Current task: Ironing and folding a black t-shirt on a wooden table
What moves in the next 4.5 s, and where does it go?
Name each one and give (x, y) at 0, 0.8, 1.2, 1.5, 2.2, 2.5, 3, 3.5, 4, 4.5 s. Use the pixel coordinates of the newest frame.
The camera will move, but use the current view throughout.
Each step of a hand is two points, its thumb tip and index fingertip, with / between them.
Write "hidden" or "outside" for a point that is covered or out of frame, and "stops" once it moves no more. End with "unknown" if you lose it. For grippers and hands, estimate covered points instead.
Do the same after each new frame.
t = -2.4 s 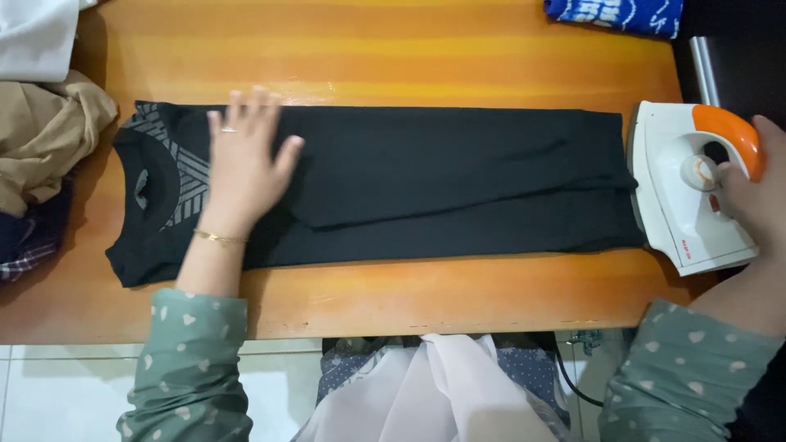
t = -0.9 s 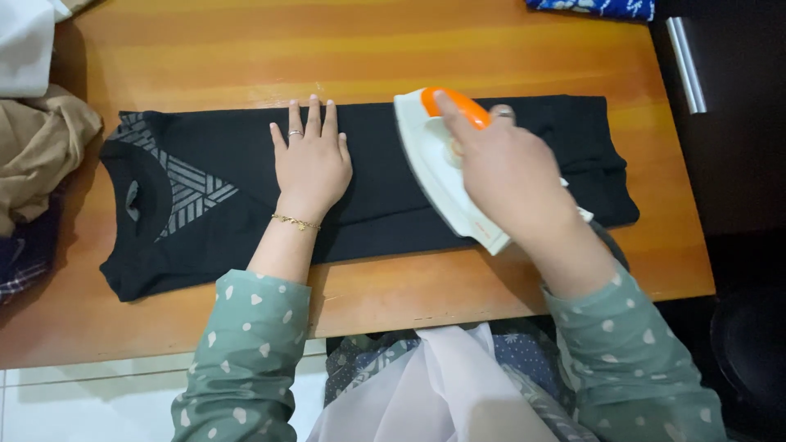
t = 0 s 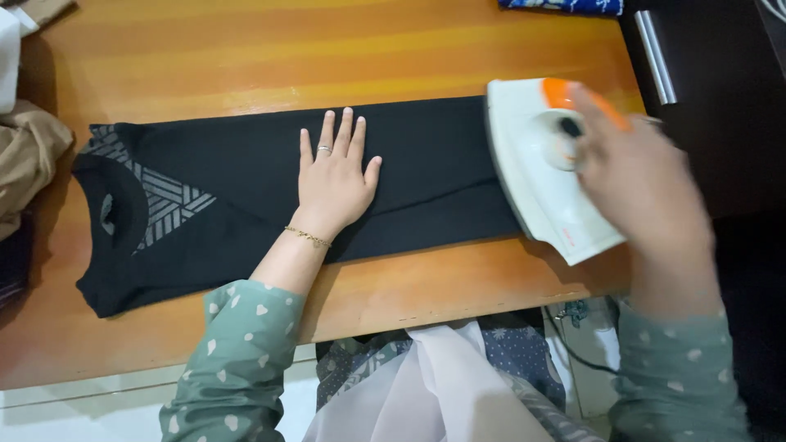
black t-shirt: (362, 194) (362, 194) (332, 183) (336, 152) (331, 134) (340, 136) (332, 131) (352, 122) (344, 105) (383, 143)
white and orange iron: (555, 166) (677, 179) (677, 179) (677, 179) (636, 196) (632, 160) (639, 152) stops
left hand: (378, 159)/(361, 118) (364, 171)/(351, 133) (341, 199)/(320, 162) (335, 171)/(325, 132) (318, 140)/(300, 100) (318, 143)/(301, 106) (315, 129)/(292, 93) (327, 95)/(317, 51) (431, 203)/(443, 164) (450, 274)/(472, 238)
right hand: (592, 147)/(577, 88) (539, 162)/(545, 116) (475, 176)/(473, 136) (479, 186)/(482, 143) (678, 219)/(670, 163) (655, 168)/(661, 120) (507, 152)/(523, 109) (524, 241)/(523, 186) (508, 254)/(464, 231) (548, 309)/(484, 282)

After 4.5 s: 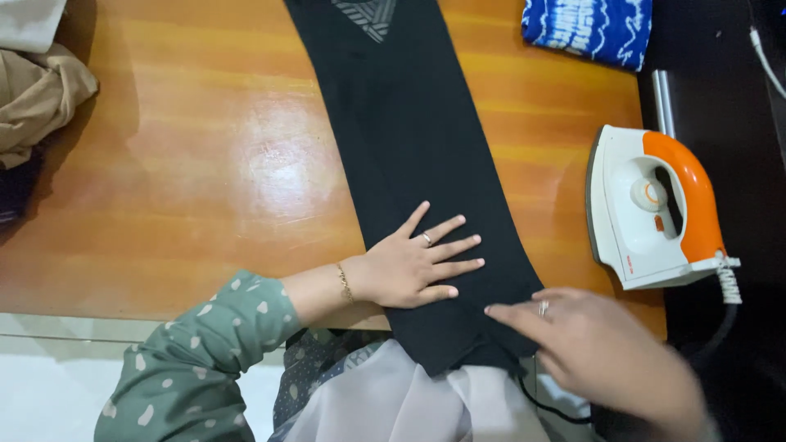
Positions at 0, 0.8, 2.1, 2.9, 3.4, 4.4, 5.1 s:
black t-shirt: (411, 153) (403, 124) (453, 105) stops
white and orange iron: (653, 209) (653, 209) (653, 209) (641, 204) (487, 201) (436, 213) (435, 219)
left hand: (453, 292)/(480, 261) (383, 179)/(404, 178) (400, 172)/(405, 153) (395, 201)/(381, 128) (330, 121)/(330, 97) (354, 131)/(363, 114) (355, 131)/(364, 114)
right hand: (545, 343)/(487, 306) (435, 107)/(435, 82) (408, 180)/(407, 140) (670, 206)/(703, 172) (516, 197)/(500, 152) (378, 237)/(417, 197) (377, 224)/(423, 197)

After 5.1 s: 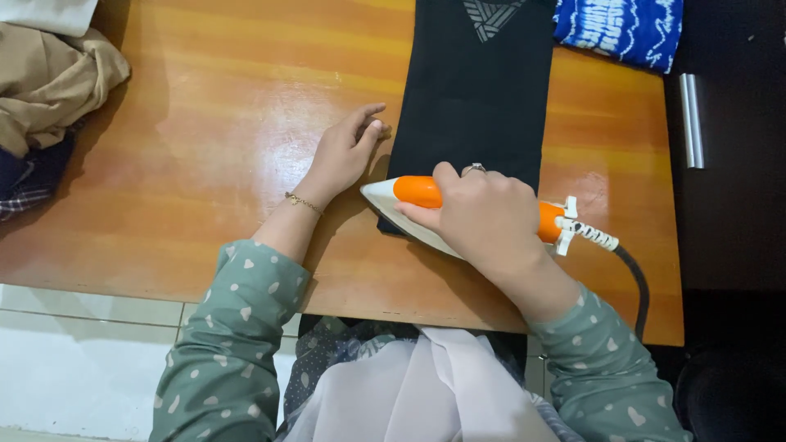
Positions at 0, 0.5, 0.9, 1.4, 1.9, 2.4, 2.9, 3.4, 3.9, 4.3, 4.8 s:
white and orange iron: (457, 214) (454, 217) (464, 200) (493, 246) (495, 158) (481, 118) (479, 104) (485, 106) (543, 129) (591, 145) (627, 145)
left hand: (378, 124)/(386, 108) (377, 125)/(386, 109) (366, 116)/(375, 96) (366, 115)/(372, 92) (366, 112)/(334, 67) (463, 238)/(490, 202) (455, 244)/(483, 211) (453, 245)/(481, 206) (453, 243)/(479, 204) (453, 243)/(480, 204) (439, 235)/(466, 210)
right hand: (400, 217)/(447, 191) (397, 225)/(439, 195) (415, 194)/(468, 173) (439, 275)/(479, 241) (434, 157)/(492, 133) (424, 88)/(476, 77) (429, 72)/(478, 51) (436, 69)/(486, 55) (506, 80)/(558, 84) (560, 89)/(618, 93) (612, 81)/(668, 71)

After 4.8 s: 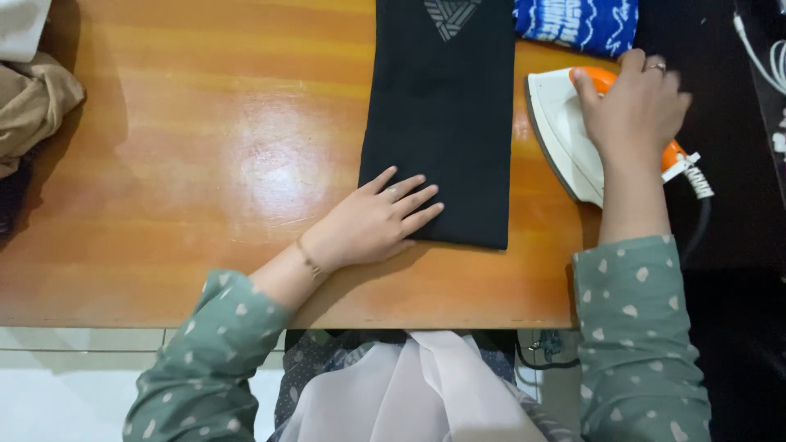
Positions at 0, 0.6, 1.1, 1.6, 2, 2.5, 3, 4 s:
black t-shirt: (438, 115) (434, 107) (430, 140) (444, 190) (424, 168) (437, 152) stops
left hand: (415, 235)/(439, 209) (348, 234)/(368, 213) (346, 285)/(357, 268) (337, 164)/(343, 182) (353, 104)/(337, 93) (420, 174)/(418, 131) (400, 152)/(398, 118) (423, 181)/(428, 141)
right hand: (573, 73)/(625, 61) (480, 240)/(477, 220) (528, 282)/(511, 274) (582, 183)/(574, 160) (502, 113)/(502, 93) (420, 159)/(427, 119) (441, 144)/(455, 112) (419, 168)/(416, 136)

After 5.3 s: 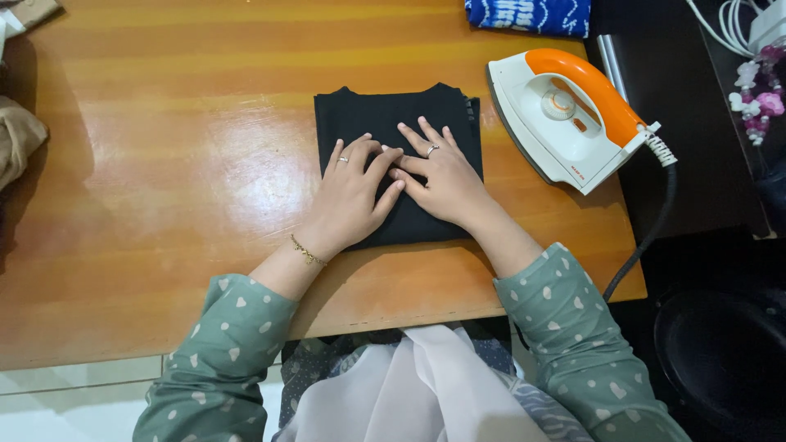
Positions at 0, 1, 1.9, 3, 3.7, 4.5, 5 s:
white and orange iron: (562, 119) (559, 118) (427, 187) (412, 202) (412, 213) (405, 204) (406, 202)
left hand: (401, 183)/(398, 153) (350, 144)/(343, 119) (315, 123)/(319, 109) stops
right hand: (395, 173)/(392, 166) (580, 101)/(602, 64) (417, 189)/(448, 148) (389, 216)/(442, 183) (389, 242)/(437, 194) (382, 221)/(435, 185) (385, 217)/(437, 182)

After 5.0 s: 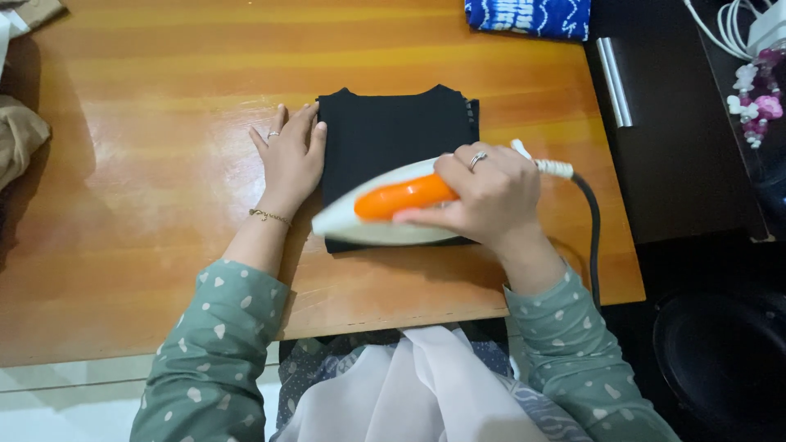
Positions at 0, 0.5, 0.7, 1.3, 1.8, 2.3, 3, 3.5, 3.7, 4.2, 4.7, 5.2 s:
white and orange iron: (420, 200) (418, 199) (421, 208) (423, 206) (425, 208) (425, 210) (424, 195) (429, 196) (429, 180) (432, 178) (444, 197) (433, 174)
right hand: (393, 215)/(444, 180) (392, 212)/(446, 179) (400, 230)/(443, 183) (399, 230)/(445, 182) (403, 231)/(448, 186) (402, 227)/(449, 186) (402, 203)/(452, 169) (408, 211)/(452, 171) (407, 176)/(460, 157) (415, 173)/(466, 148) (425, 219)/(468, 177) (420, 173)/(466, 134)

